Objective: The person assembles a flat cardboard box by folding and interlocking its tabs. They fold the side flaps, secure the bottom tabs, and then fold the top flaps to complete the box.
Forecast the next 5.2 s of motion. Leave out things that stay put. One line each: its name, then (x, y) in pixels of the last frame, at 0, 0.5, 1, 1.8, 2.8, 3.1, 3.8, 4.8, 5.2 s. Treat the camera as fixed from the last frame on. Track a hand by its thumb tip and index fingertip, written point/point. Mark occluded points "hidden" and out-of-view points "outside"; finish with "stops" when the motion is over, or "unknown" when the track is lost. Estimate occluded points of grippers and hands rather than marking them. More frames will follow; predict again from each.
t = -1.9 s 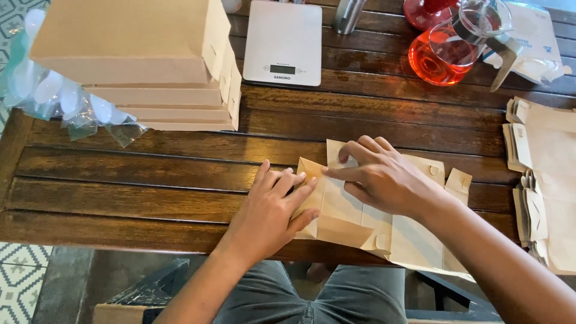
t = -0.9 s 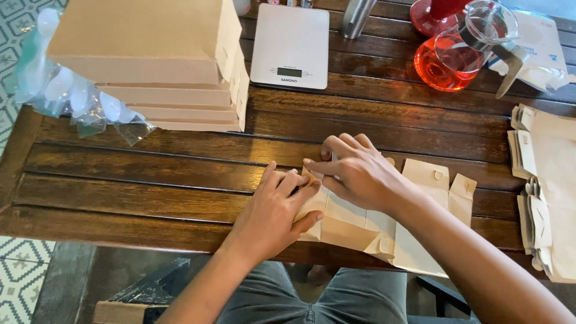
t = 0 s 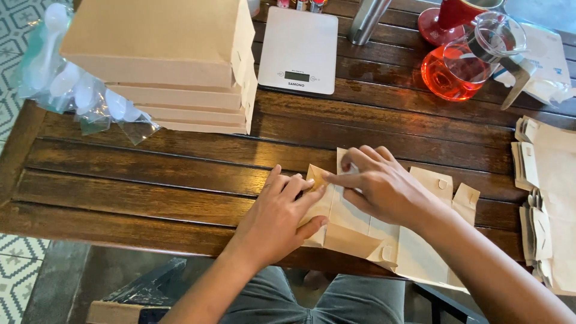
left hand: (326, 221)/(324, 192) (323, 220)/(323, 195) (324, 220)/(323, 193) (325, 221)/(325, 192) (325, 223)/(318, 209) (327, 223)/(332, 198) (328, 223)/(332, 201) stops
right hand: (347, 191)/(328, 186) (333, 181)/(317, 177) (337, 190)/(320, 182) (328, 178)/(313, 169) (365, 201)/(358, 147) (357, 210)/(351, 197) (370, 205)/(367, 193) (351, 207)/(347, 188) (366, 208)/(359, 190)

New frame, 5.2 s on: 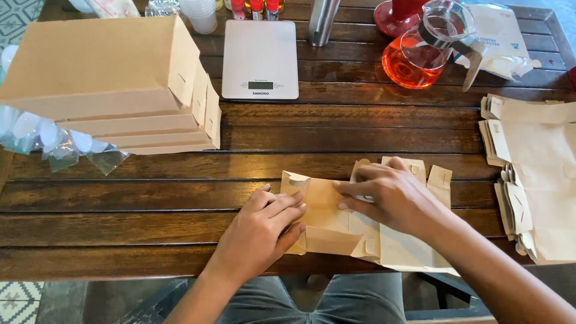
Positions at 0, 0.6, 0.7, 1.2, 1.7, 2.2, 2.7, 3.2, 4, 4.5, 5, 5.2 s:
left hand: (303, 227)/(305, 208) (304, 227)/(305, 208) (304, 226)/(305, 207) (304, 227)/(305, 208) (304, 227)/(306, 205) (305, 226)/(307, 207) (301, 230)/(295, 206) stops
right hand: (343, 205)/(335, 189) (330, 202)/(318, 183) (344, 203)/(335, 190) (321, 204)/(312, 186) (318, 208)/(313, 188) (354, 205)/(346, 189) (361, 194)/(355, 165) (364, 199)/(356, 194) (370, 194)/(357, 182) (375, 194)/(360, 182) (377, 193)/(365, 182) (363, 198)/(353, 188)

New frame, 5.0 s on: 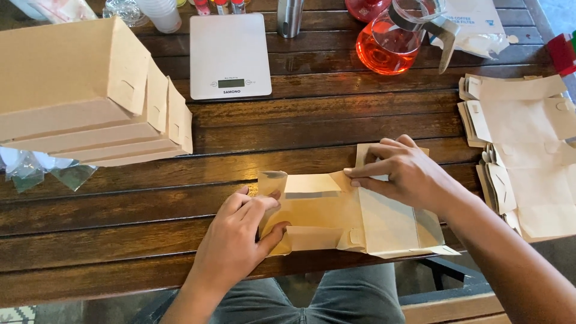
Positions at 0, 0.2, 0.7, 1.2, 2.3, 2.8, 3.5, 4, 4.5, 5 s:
right hand: (358, 184)/(346, 174) (345, 191)/(334, 181) (360, 182)/(350, 174) (378, 185)/(371, 137) (377, 188)/(367, 172) (367, 189)/(356, 173) (366, 186)/(356, 173) (396, 188)/(386, 170) (391, 190)/(384, 169) (370, 189)/(361, 179)

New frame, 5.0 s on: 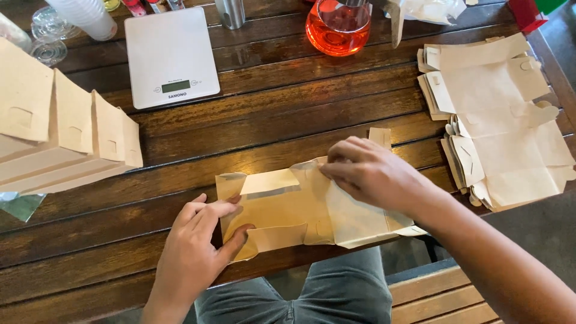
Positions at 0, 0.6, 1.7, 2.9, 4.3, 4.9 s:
right hand: (330, 179)/(321, 170) (320, 173)/(316, 168) (339, 168)/(338, 168) (380, 174)/(372, 116) (376, 164)/(369, 157) (377, 163)/(376, 157)

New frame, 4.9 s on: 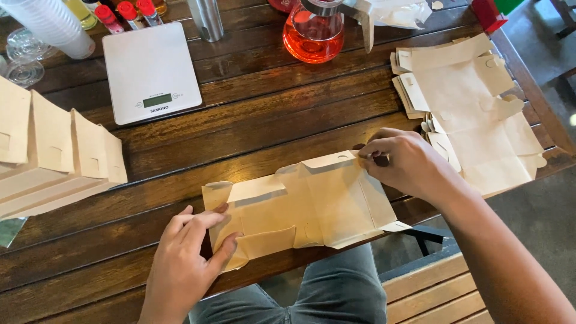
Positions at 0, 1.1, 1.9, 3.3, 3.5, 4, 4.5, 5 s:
brown cardboard box blank: (301, 203) (302, 204) (302, 204) (310, 210) (301, 220) (264, 232) (246, 217) (262, 218)
left hand: (236, 239)/(222, 217) (236, 238)/(222, 218) (236, 240)/(221, 218) (311, 160)/(283, 171) (291, 176)/(269, 193) (223, 237)/(220, 220) (210, 269)/(210, 260) (201, 208)/(184, 187)
right hand: (360, 162)/(359, 156) (357, 161)/(351, 156) (357, 162)/(352, 159) (283, 314)/(275, 280) (282, 303)/(272, 281) (291, 302)/(297, 255) (300, 265)/(311, 209) (298, 252)/(307, 194)

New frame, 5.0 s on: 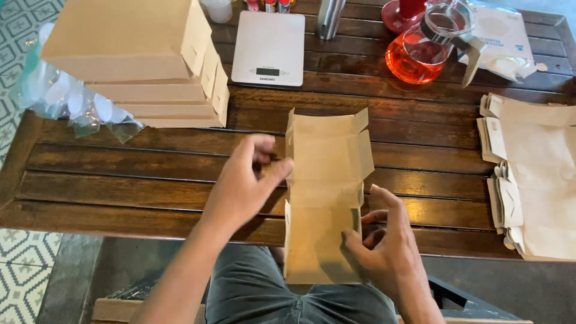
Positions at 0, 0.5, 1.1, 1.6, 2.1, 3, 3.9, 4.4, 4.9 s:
brown cardboard box blank: (324, 196) (328, 196) (331, 199) (330, 199) (332, 207) (328, 212) (331, 215) stops
left hand: (290, 163)/(275, 145) (305, 125)/(298, 107) (301, 149)/(290, 100) (300, 133)/(292, 106) (335, 135)/(332, 129) (359, 147)/(364, 139) (358, 149)/(364, 140) (360, 150)/(367, 141) (362, 153)/(368, 139)
right hand: (349, 235)/(370, 190) (367, 181)/(394, 150) (375, 155)/(381, 120) (377, 154)/(378, 120) (380, 149)/(383, 123) (370, 151)/(381, 122) (366, 147)/(389, 118) (368, 149)/(396, 118) (374, 149)/(387, 125)

